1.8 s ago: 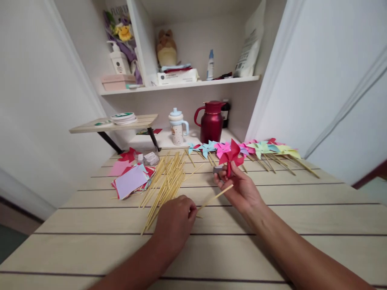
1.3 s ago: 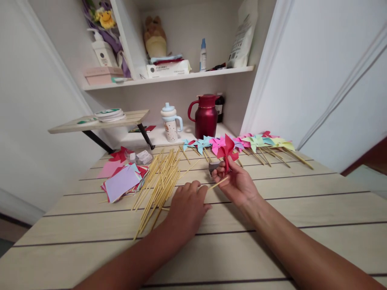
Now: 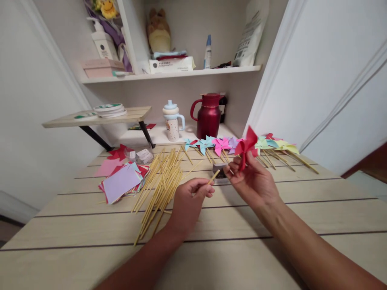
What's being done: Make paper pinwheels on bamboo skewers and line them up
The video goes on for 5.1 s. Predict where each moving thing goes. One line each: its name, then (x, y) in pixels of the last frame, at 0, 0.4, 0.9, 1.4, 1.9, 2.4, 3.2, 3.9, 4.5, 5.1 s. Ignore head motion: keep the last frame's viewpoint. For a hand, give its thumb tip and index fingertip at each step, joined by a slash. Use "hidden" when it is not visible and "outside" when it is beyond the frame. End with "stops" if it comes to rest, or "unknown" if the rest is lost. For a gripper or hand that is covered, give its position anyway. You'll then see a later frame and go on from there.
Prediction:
red paper pinwheel head: (246, 147) (240, 152) (241, 153) (237, 155) (235, 155) (233, 157) (231, 158) (213, 174) (231, 158) (225, 166)
bamboo skewer: (209, 182) (195, 188) (193, 188) (190, 187) (192, 189) (188, 185) (186, 182) (179, 170) (206, 182) (217, 204)
left hand: (210, 185)/(214, 185) (200, 177)/(204, 179) (195, 175)/(198, 176) (192, 175)/(195, 176) (192, 177)/(196, 176) (186, 175)/(191, 173) (182, 172)/(184, 172) (180, 168)/(186, 168) (208, 185)/(213, 183) (207, 179)/(209, 180)
right hand: (245, 151)/(244, 157) (239, 154)/(240, 159) (239, 155)/(238, 158) (236, 157)/(235, 160) (234, 158)/(234, 161) (232, 160)/(232, 161) (230, 162)/(231, 163) (212, 174)/(212, 177) (231, 158)/(235, 169) (226, 165)/(225, 166)

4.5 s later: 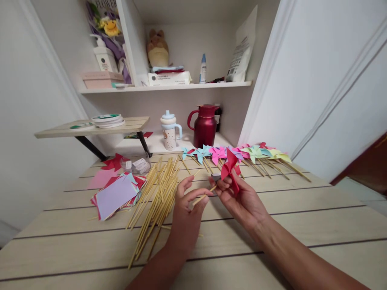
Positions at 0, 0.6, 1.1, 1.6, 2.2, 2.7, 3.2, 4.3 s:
red paper pinwheel head: (230, 168) (225, 177) (216, 185) (226, 183) (226, 207) (231, 201) (229, 200) (231, 197)
bamboo skewer: (206, 194) (219, 217) (210, 219) (201, 192) (198, 187) (203, 190) (203, 189) (200, 187)
left hand: (208, 197)/(214, 195) (207, 191)/(209, 191) (219, 210)/(220, 218) (201, 199)/(208, 192) (195, 191)/(200, 188) (194, 196)/(199, 191) (195, 196)/(201, 191) (197, 192)/(201, 191)
right hand: (231, 169)/(235, 180) (226, 176)/(225, 177) (216, 186)/(213, 191) (223, 185)/(222, 180) (223, 202)/(219, 202) (229, 195)/(224, 192) stops

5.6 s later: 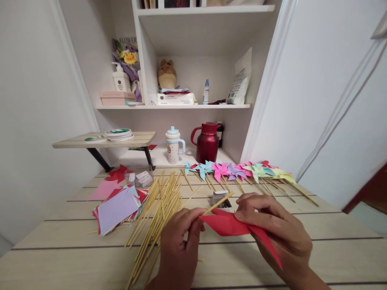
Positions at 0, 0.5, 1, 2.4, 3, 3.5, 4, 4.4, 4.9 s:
bamboo skewer: (209, 210) (219, 215) (224, 214) (224, 213) (222, 214) (220, 214) (219, 215) (218, 214) (223, 215)
left hand: (199, 217)/(209, 214) (202, 224)/(214, 222) (204, 224)/(213, 226) (200, 223)/(210, 227) (199, 225)/(211, 225) (198, 223)/(210, 224) (199, 224)/(212, 221) (200, 224)/(212, 219) (200, 237)/(211, 227)
right hand: (243, 221)/(238, 217) (243, 227)/(241, 223) (253, 225)/(245, 221) (248, 219)/(244, 218) (246, 216)/(242, 218) stops

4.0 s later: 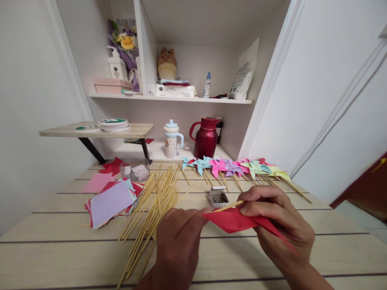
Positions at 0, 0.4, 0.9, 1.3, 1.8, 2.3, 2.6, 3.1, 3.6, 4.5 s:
red paper pinwheel head: (248, 222) (247, 221) (248, 221) (249, 223) (257, 224) (264, 229) (268, 232) (259, 228) (252, 226) (237, 203)
bamboo skewer: (219, 210) (218, 210) (224, 210) (230, 211) (234, 214) (228, 227) (238, 222) (222, 220) (219, 216) (212, 204)
left hand: (198, 219)/(211, 217) (198, 220)/(211, 215) (200, 234)/(211, 222) (200, 245)/(211, 224) (200, 249)/(211, 228) (205, 246)/(212, 237) (207, 244)/(211, 237) (202, 239)/(213, 226) (200, 238)/(211, 220) (198, 218)/(209, 207)
right hand: (245, 212)/(243, 214) (244, 211)/(241, 213) (243, 211)/(241, 213) (247, 215)/(244, 215) (249, 221)/(253, 207) unknown

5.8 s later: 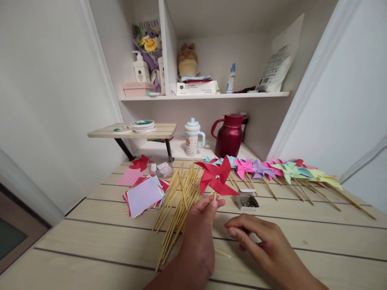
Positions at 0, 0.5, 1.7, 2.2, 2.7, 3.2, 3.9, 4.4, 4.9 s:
red paper pinwheel head: (217, 177) (216, 177) (216, 178) (221, 180) (215, 183) (217, 181) (217, 179) (218, 180) (227, 174)
bamboo skewer: (215, 201) (216, 211) (223, 215) (225, 216) (224, 216) (226, 215) (226, 213) (226, 214) (231, 207)
left hand: (217, 200)/(218, 199) (219, 200)/(221, 200) (227, 202)/(228, 203) (231, 206)/(233, 210) (232, 208)/(232, 211) (233, 205)/(234, 211) (232, 203)/(233, 209) (229, 205)/(224, 199) (224, 201)/(216, 196)
right hand: (232, 229)/(228, 236) (226, 228)/(221, 235) (222, 220)/(226, 238) (222, 223)/(229, 243) (221, 224)/(225, 242) (224, 222)/(227, 240) (226, 220)/(232, 241) (226, 223)/(230, 242) (229, 216)/(230, 233)

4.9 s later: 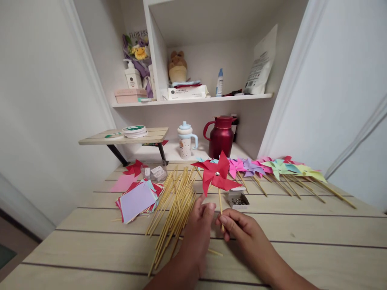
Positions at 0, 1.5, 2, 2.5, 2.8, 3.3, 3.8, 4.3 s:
red paper pinwheel head: (216, 174) (212, 178) (210, 180) (209, 180) (206, 182) (203, 185) (200, 189) (202, 188)
bamboo skewer: (221, 206) (217, 209) (216, 211) (215, 212) (214, 215) (213, 218) (211, 223) (211, 221)
left hand: (213, 201)/(208, 197) (187, 188)/(196, 192) (198, 192)/(199, 198) (183, 184)/(193, 189) (195, 187)/(196, 192) (191, 187)/(191, 188) (187, 184)/(187, 186) (176, 182)/(177, 177)
right hand: (219, 215)/(220, 232) (216, 220)/(215, 235) (214, 222)/(214, 237) (213, 222)/(213, 237) (213, 224)/(214, 241) (210, 227)/(212, 244) (209, 233)/(212, 250) (209, 231)/(211, 248)

